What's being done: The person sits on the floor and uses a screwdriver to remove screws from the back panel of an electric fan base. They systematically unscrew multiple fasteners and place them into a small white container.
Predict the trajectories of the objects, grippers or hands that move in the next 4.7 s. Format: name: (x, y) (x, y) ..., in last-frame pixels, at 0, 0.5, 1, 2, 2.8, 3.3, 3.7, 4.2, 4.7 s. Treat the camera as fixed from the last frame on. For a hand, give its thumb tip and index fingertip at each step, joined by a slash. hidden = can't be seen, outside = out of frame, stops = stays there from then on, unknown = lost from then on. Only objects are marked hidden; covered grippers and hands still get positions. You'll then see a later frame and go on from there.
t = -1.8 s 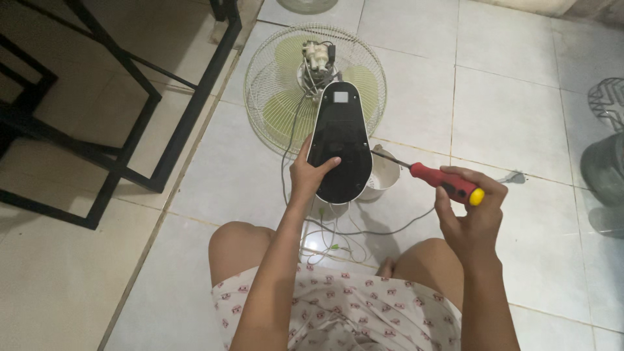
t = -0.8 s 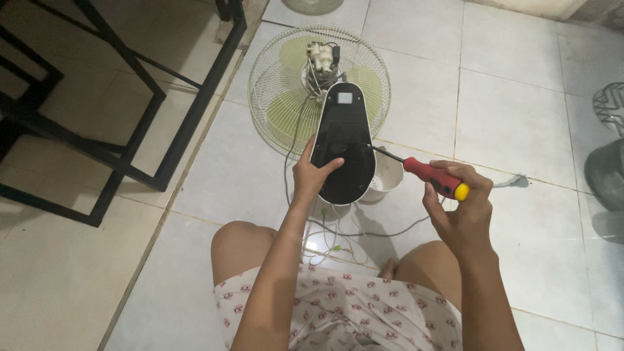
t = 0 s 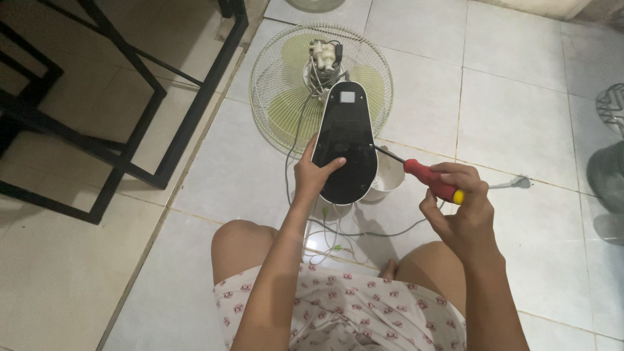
right hand: (426, 188)/(450, 176) (423, 187)/(446, 173) (422, 188)/(443, 174) (420, 190)/(444, 176) (418, 190)/(442, 174) (419, 190)/(443, 175) (420, 192)/(441, 176) (416, 191)/(439, 175) (416, 188)/(437, 171)

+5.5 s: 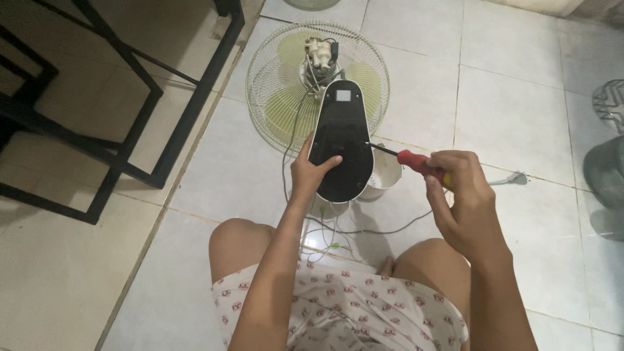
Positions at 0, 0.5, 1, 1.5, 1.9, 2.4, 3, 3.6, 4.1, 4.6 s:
right hand: (430, 177)/(431, 162) (455, 165)/(458, 140) (448, 159)/(454, 136) (450, 161)/(459, 132) (451, 157)/(459, 135) (442, 161)/(443, 140) (433, 168)/(441, 140) (446, 153)/(457, 145) (435, 165)/(445, 152) (446, 156)/(456, 144)

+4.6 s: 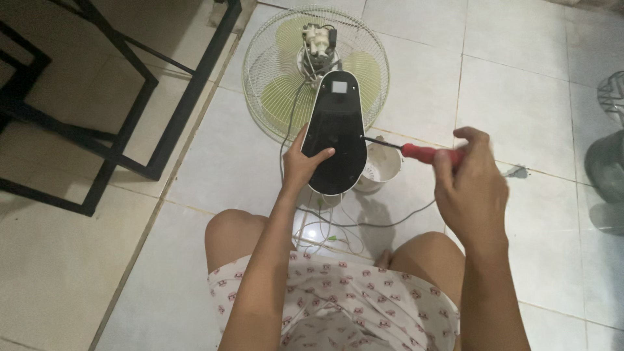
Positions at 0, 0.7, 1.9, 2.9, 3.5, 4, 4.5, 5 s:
red screwdriver with yellow cap: (418, 153) (414, 153) (411, 148) (411, 154) (412, 148) (411, 151) (414, 146) (408, 145)
right hand: (444, 148)/(455, 136) (435, 151)/(445, 138) (429, 157)/(441, 131) (441, 150)/(448, 153) (435, 150)/(441, 130) (435, 147)/(445, 139) (443, 144)/(453, 134) (432, 151)/(441, 136)

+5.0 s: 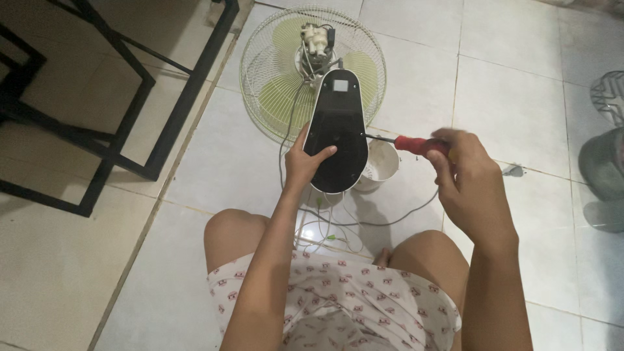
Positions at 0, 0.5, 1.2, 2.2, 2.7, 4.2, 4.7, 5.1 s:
red screwdriver with yellow cap: (411, 145) (414, 152) (405, 149) (408, 153) (462, 155) (392, 191) stops
small silver screw: hidden hidden hidden hidden hidden hidden (348, 134) (320, 133)
right hand: (435, 151)/(444, 136) (435, 163)/(444, 143) (413, 151)/(435, 145) (409, 157)/(424, 153) (479, 162)/(487, 151) (450, 190)/(450, 187) (354, 138)/(356, 132) (322, 136)/(322, 130)

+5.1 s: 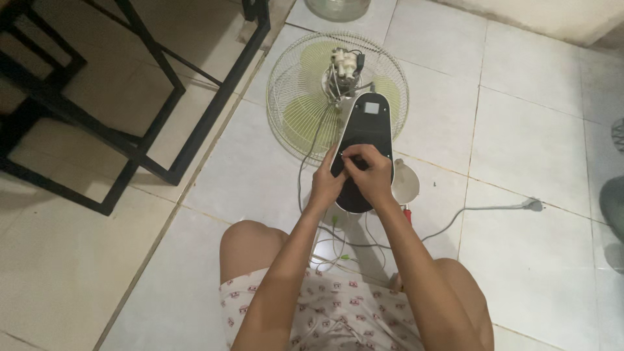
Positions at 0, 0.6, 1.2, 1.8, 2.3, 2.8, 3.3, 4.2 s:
red screwdriver with yellow cap: (408, 215) (408, 215) (408, 215) (408, 215) (408, 215) (416, 215) (472, 184) (384, 189)
left hand: (352, 168)/(336, 142) (353, 169)/(337, 142) (354, 169)/(338, 142) (353, 167)/(337, 141) (341, 157)/(334, 143) (337, 154)/(333, 142) (340, 157)/(334, 142) (341, 157)/(335, 141)
right hand: (346, 159)/(348, 153) (344, 156)/(344, 151) (344, 156)/(344, 151) (342, 156)/(346, 152) (433, 187)/(437, 184) (413, 225)/(422, 226) (481, 203)/(508, 195) (403, 205)/(425, 190)

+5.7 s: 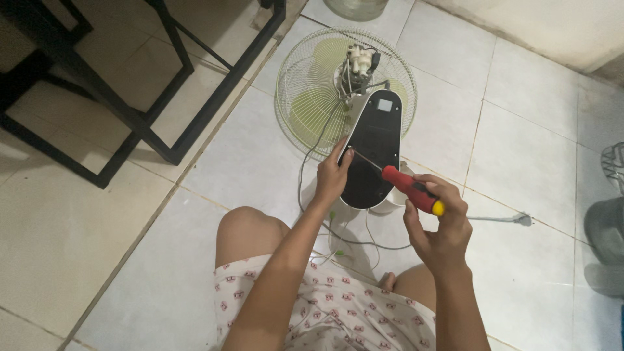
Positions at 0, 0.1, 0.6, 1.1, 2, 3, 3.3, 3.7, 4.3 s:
red screwdriver with yellow cap: (399, 179) (398, 179) (395, 175) (396, 173) (400, 165) (404, 168) (404, 171) (404, 174) (399, 178)
right hand: (407, 197)/(433, 186) (406, 198)/(432, 186) (406, 193)/(428, 179) (419, 173)/(424, 173) (430, 171)/(440, 151) (435, 160)/(439, 155) (430, 176)/(433, 140) (430, 175)/(431, 144) (417, 190)/(424, 155)

